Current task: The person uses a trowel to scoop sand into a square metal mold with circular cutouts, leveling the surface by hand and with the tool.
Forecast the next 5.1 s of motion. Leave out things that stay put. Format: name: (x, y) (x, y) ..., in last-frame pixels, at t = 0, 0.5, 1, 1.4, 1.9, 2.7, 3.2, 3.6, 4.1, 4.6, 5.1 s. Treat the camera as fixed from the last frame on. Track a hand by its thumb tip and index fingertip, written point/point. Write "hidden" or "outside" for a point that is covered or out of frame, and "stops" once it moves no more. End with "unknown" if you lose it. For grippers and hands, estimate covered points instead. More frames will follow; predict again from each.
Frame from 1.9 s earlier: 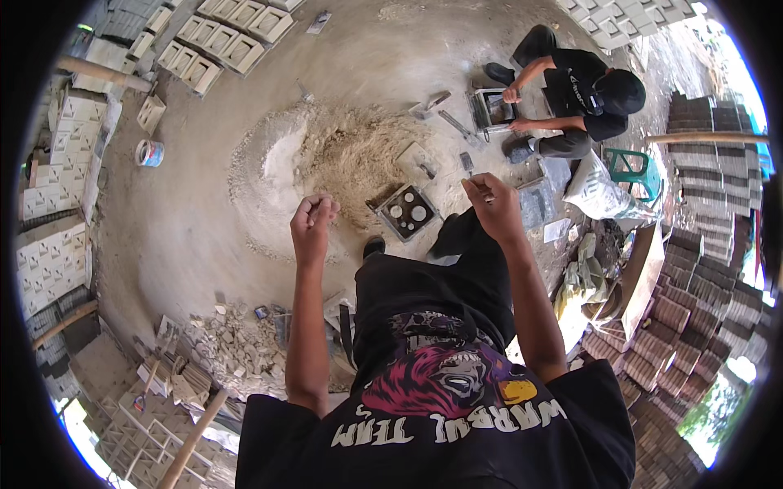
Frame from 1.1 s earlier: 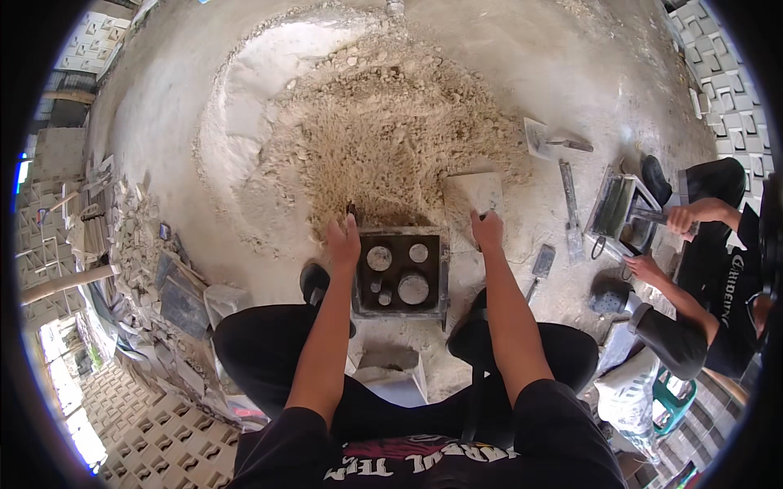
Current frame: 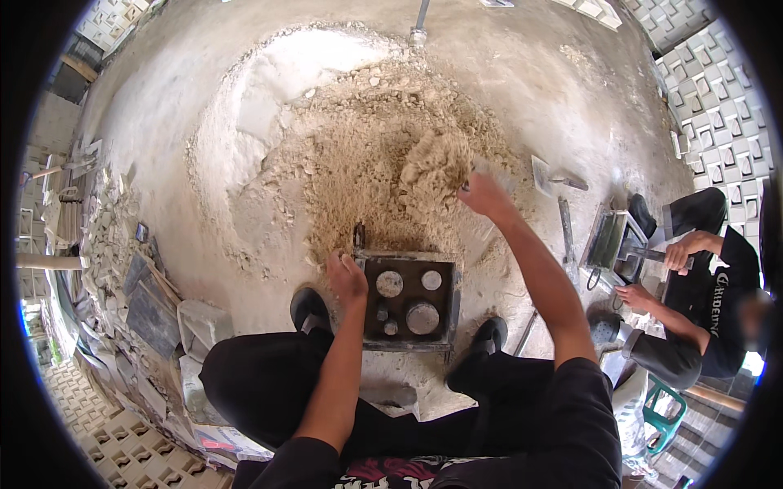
flat rectangular trowel: (487, 181) (435, 145) (464, 181) (488, 220) (463, 156) (473, 181) (505, 237) (491, 235) stops
metal tamper rod with block head: (527, 330) (527, 330) (527, 330) (527, 330) (527, 330) (527, 330) (527, 330) (527, 330) (544, 297) (531, 303) (577, 288)
left hand: (346, 257)/(339, 253) (344, 256)/(336, 251) (348, 254)/(340, 249) (351, 255)/(344, 250) (347, 255)/(340, 251) (349, 252)/(341, 247) (345, 250)/(339, 247) (378, 232)/(370, 215) (504, 286)/(517, 271) (505, 298)/(517, 287) (485, 238)/(492, 222)
right hand: (460, 194)/(472, 189) (434, 149)/(439, 155) (460, 188)/(466, 188) (477, 217)/(488, 212) (443, 172)/(449, 173) (467, 188)/(467, 187) (491, 234)/(501, 229) (494, 239)/(497, 236) (537, 293)/(538, 295) (521, 316)/(528, 320) (578, 271)/(571, 258)

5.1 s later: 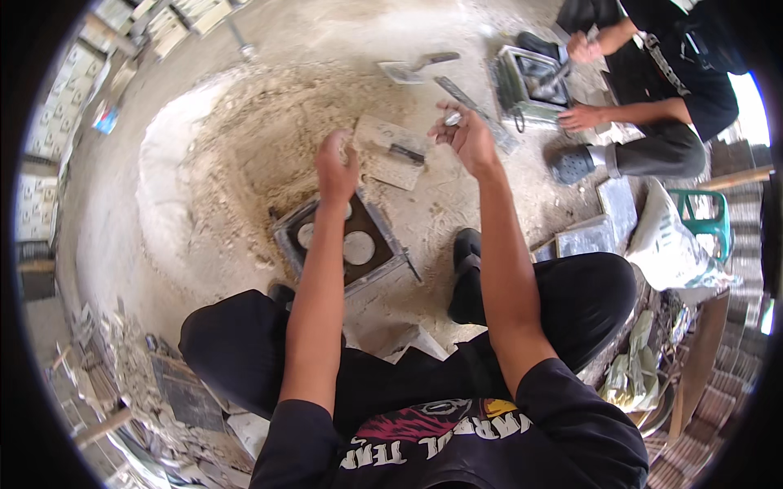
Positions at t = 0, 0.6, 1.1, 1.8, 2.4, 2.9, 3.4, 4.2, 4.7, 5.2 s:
metal tamper rod with block head: (453, 119) (329, 181) (337, 178) (325, 165) (341, 182) (346, 177) (344, 195) (317, 178) (332, 159) (324, 180)
left hand: (352, 146)/(348, 130) (290, 241)/(290, 246) (293, 242)/(291, 249) (290, 242)/(296, 252) (288, 243)/(292, 249) (293, 240)/(298, 246) (292, 241)/(300, 249) (291, 242)/(298, 253) (287, 231)/(294, 243) (283, 232)/(290, 244)
right hand: (453, 109)/(440, 104) (366, 98)/(360, 135) (352, 150)/(353, 180) (332, 148)/(341, 173) (346, 160)/(351, 184) (348, 157)/(356, 185) (342, 182)/(355, 205) (320, 157)/(339, 181) (336, 143)/(349, 169) (323, 158)/(344, 185)

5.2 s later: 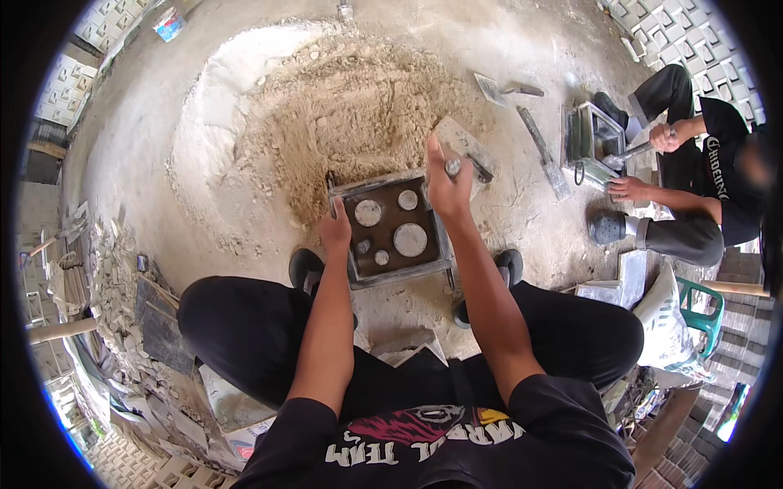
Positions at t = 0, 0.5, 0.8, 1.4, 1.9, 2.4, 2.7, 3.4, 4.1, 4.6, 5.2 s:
metal tamper rod with block head: (450, 167) (454, 156) (444, 159) (455, 202) (461, 205) (465, 212) (469, 227) (467, 250) (452, 211) (447, 191) (445, 155)
right hand: (430, 144)/(436, 177) (435, 148)/(436, 174) (424, 142)/(428, 167) (438, 177)/(441, 204) (446, 182)/(446, 211) (441, 196)/(445, 223) (450, 206)/(451, 237) (446, 230)/(453, 254) (431, 194)/(438, 219) (423, 176)/(434, 196) (425, 144)/(430, 167)

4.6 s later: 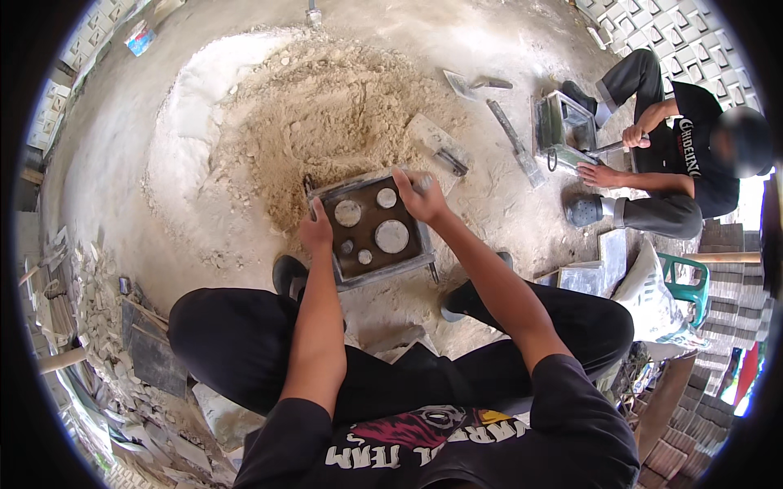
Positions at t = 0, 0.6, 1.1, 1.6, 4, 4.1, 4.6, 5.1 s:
metal tamper rod with block head: (418, 185) (414, 150) (417, 168) (419, 193) (426, 178) (428, 173) (424, 180) (428, 181)
right hand: (394, 172)/(406, 192) (393, 141)/(400, 163) (396, 155)/(405, 176) (395, 176)/(401, 199) (426, 150)/(421, 181) (421, 146)/(416, 177) (418, 152)/(416, 182) (426, 156)/(419, 186)

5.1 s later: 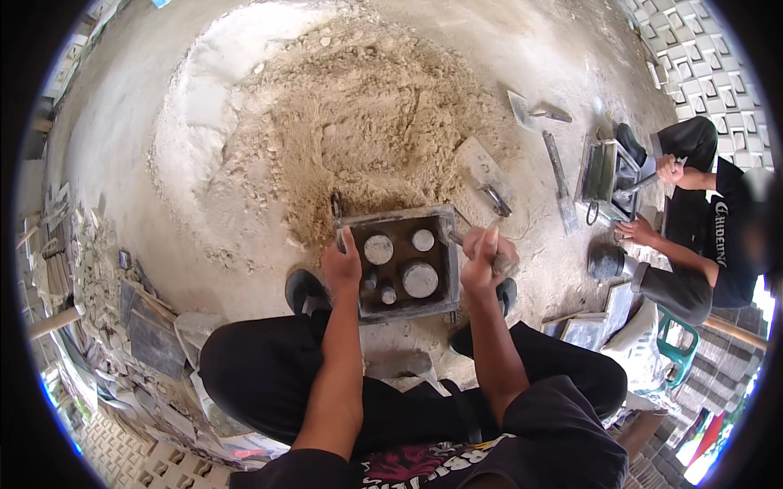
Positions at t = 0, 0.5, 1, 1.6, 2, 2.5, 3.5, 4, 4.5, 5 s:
metal tamper rod with block head: (482, 252) (474, 239) (476, 234) (475, 279) (478, 283) (481, 279) (472, 318) (463, 319) (473, 295) (477, 258)
left hand: (349, 228)/(343, 242) (350, 226)/(345, 239) (419, 161)/(397, 156) (451, 259)/(421, 202) (440, 277)/(433, 242) (449, 281)/(449, 254) (438, 282)/(439, 252) (436, 280)/(435, 248) (429, 276)/(426, 246) (422, 268)/(415, 244)
right hand: (487, 226)/(470, 251) (479, 214)/(468, 245) (473, 209)/(466, 238) (474, 254)/(463, 278) (475, 256)/(463, 279) (476, 250)/(466, 273) (474, 293)/(461, 312) (461, 293)/(453, 310) (467, 264)/(457, 287) (479, 232)/(465, 253)

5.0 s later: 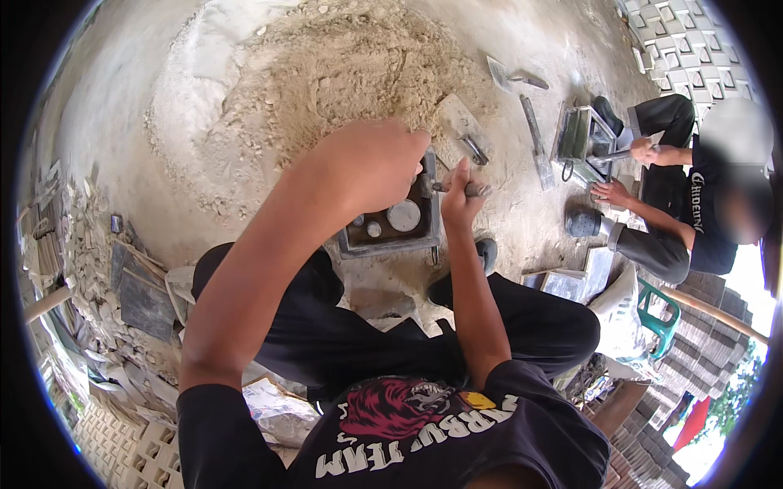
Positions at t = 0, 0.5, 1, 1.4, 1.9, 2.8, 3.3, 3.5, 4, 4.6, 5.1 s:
metal tamper rod with block head: (458, 188) (460, 158) (463, 193) (426, 202) (447, 189) (454, 168) (456, 166) (449, 167) (450, 178) (450, 209) (455, 218)
left hand: (409, 166)/(403, 150) (418, 167)/(411, 152) (424, 168)/(411, 149) (423, 168)/(412, 146) (420, 166)/(404, 143) (421, 157)/(405, 135) (421, 161)/(403, 137) (423, 156)/(404, 133) (414, 156)/(398, 127) (419, 164)/(400, 133) (417, 166)/(402, 134)
right hand: (458, 164)/(446, 184) (458, 134)/(447, 160) (499, 169)/(477, 182) (426, 179)/(415, 203) (480, 159)/(465, 189) (454, 149)/(448, 172) (448, 142)/(442, 158) (444, 143)/(439, 162) (449, 154)/(445, 177) (456, 185)/(449, 209) (464, 197)/(455, 219)

